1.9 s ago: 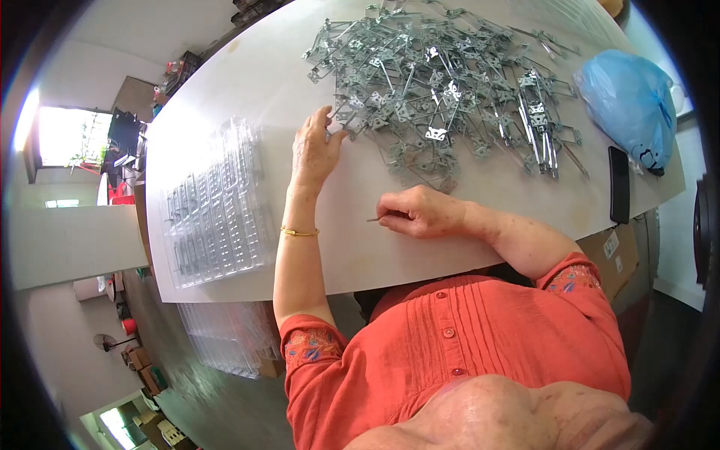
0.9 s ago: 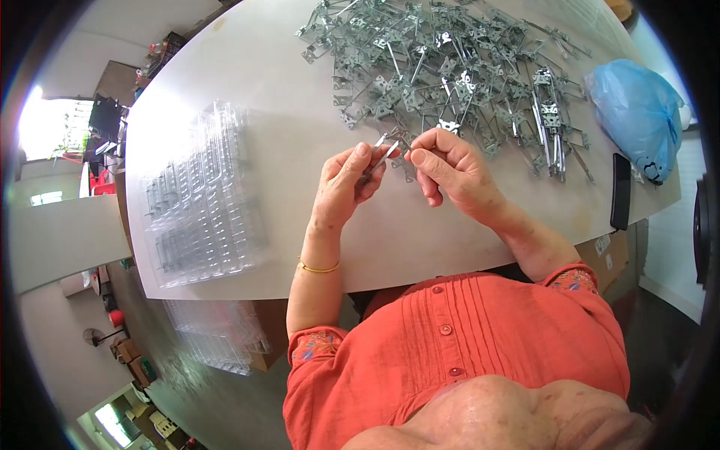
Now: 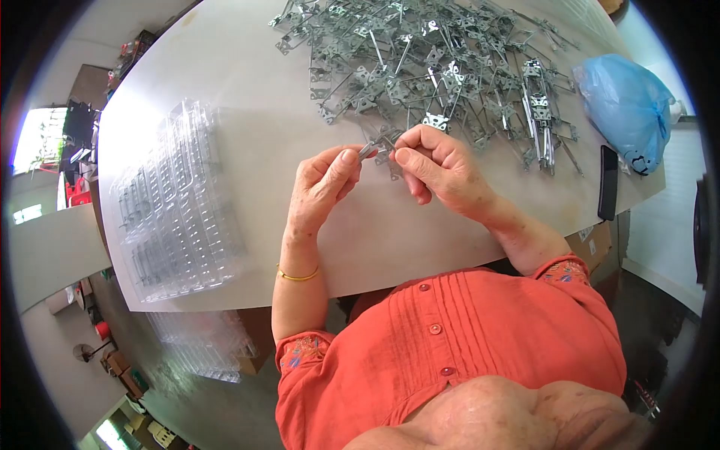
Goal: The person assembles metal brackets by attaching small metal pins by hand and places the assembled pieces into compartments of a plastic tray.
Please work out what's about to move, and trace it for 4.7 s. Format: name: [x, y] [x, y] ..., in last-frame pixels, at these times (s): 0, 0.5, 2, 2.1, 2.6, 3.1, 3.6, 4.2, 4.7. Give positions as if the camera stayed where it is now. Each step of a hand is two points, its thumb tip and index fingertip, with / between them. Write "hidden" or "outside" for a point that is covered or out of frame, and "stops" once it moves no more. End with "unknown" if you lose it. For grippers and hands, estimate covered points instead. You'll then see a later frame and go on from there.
metal bracket with two prongs: [364, 154] [371, 161] [354, 176] [357, 166] [371, 170] [382, 194] [337, 162] [358, 170] [378, 162]
small metal pin tool: [390, 143] [393, 144] [393, 150] [392, 150] [393, 154] [408, 144] [391, 150] [390, 151] [400, 155]
left hand: [353, 151]/[371, 155] [365, 163]/[373, 162] [346, 156]/[373, 159] [347, 158]/[371, 158] [361, 175]/[373, 170] [384, 199]/[387, 184] [312, 141]/[357, 145] [348, 149]/[377, 154] [368, 166]/[379, 161]
right hand: [401, 152]/[396, 159] [402, 152]/[395, 142] [404, 160]/[399, 162] [402, 160]/[398, 159] [407, 153]/[390, 156] [409, 148]/[409, 157] [402, 161]/[395, 162] [401, 163]/[397, 167] [407, 163]/[402, 172]

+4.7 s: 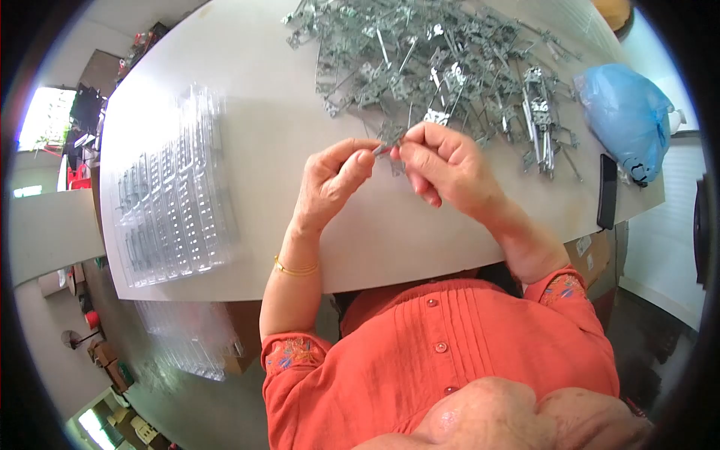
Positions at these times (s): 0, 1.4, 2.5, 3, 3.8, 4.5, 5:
metal bracket with two prongs: [378, 151] [335, 161] [323, 150] [333, 145] [352, 138] [326, 155] [338, 137]
small metal pin tool: [399, 142] [387, 148] [336, 125] [338, 127] [347, 129] [348, 118] [349, 122]
left hand: [368, 153]/[379, 151] [347, 189]/[363, 142] [290, 122]/[346, 136] [308, 129]/[349, 133] [347, 145]/[357, 148] [297, 130]/[347, 138] [321, 138]/[353, 144]
right hand: [406, 149]/[401, 160] [400, 154]/[389, 157] [346, 127]/[333, 106] [350, 130]/[338, 109] [353, 130]/[353, 132] [359, 117]/[358, 121] [360, 124]/[357, 124]

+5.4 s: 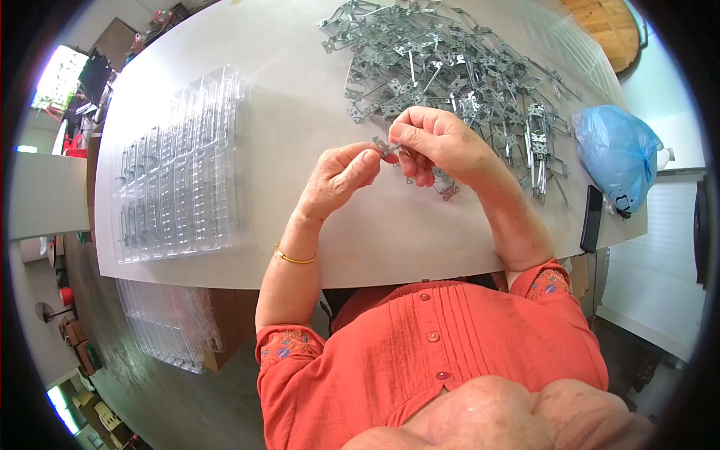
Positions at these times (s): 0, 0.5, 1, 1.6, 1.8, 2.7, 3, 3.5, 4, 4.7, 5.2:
metal bracket with two prongs: [381, 152] [356, 144] [375, 140] [372, 138] [378, 147] [357, 154] [358, 151] [370, 123] [386, 129] [371, 130] [360, 144]
small metal pin tool: [390, 137] [390, 128] [380, 136] [400, 132] [393, 109] hidden hidden hidden hidden hidden hidden
left hand: [373, 147]/[389, 162] [342, 126]/[374, 141] [366, 142]/[375, 152] [358, 140]/[376, 145] [368, 148]/[380, 164] [352, 139]/[357, 130] [355, 140]/[356, 132] [359, 143]/[363, 135] [372, 153]/[380, 145] [362, 140]/[366, 129] [355, 141]/[359, 129]
right hand: [395, 128]/[392, 142] [401, 127]/[397, 134] [388, 137]/[385, 146] [403, 126]/[404, 133] [400, 116]/[392, 121] [369, 159]/[366, 151] [368, 155]/[366, 149] [394, 118]/[391, 112] [396, 109]/[389, 113] [383, 131]/[381, 123] [372, 147]/[368, 141]

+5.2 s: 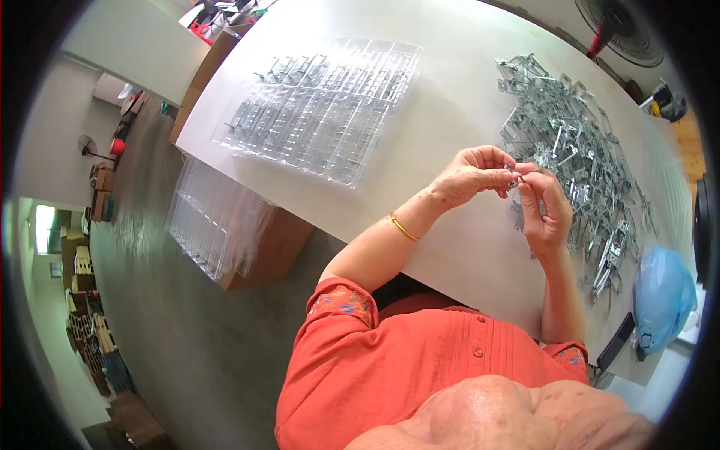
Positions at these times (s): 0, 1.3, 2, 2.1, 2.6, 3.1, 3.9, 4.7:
metal bracket with two prongs: [513, 178] [387, 88] [283, 120] [281, 117] [258, 91] [272, 111] [280, 119] [266, 128]
small metal pin tool: hidden [457, 222] [456, 217] [457, 217] [456, 212] [456, 209] stops
left hand: [509, 173]/[513, 166] [364, 114]/[363, 107] [274, 132]/[269, 132] [271, 131]/[266, 131] [248, 107]/[245, 108] [265, 126]/[259, 125] [283, 133]/[277, 133] [244, 140]/[244, 137]
right hand: [523, 185]/[523, 179] [463, 231]/[466, 226] [462, 224]/[464, 218] [462, 224]/[465, 219] [461, 220]/[464, 217] [460, 217]/[463, 214] stops

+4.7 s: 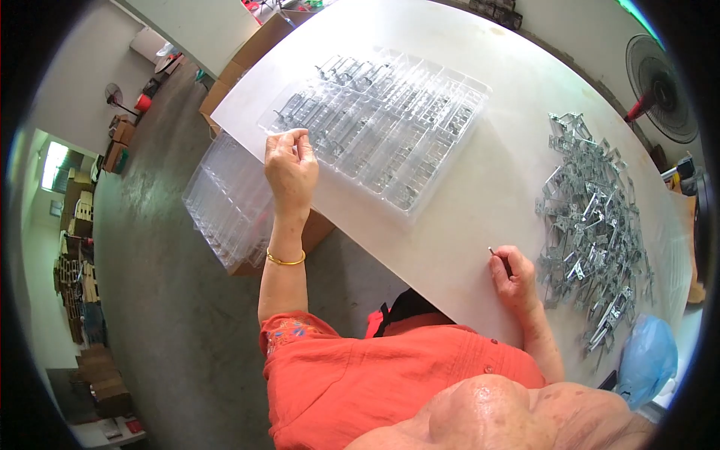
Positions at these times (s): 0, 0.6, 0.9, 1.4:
small metal pin tool: [492, 251] [490, 268] [487, 277] hidden
left hand: [303, 137]/[304, 134] [496, 188]/[503, 184] [549, 230]/[554, 228] [567, 277]/[572, 273]
right hand: [495, 258]/[498, 257] [494, 277]/[497, 272] [493, 285]/[499, 284] [488, 282]/[485, 271]

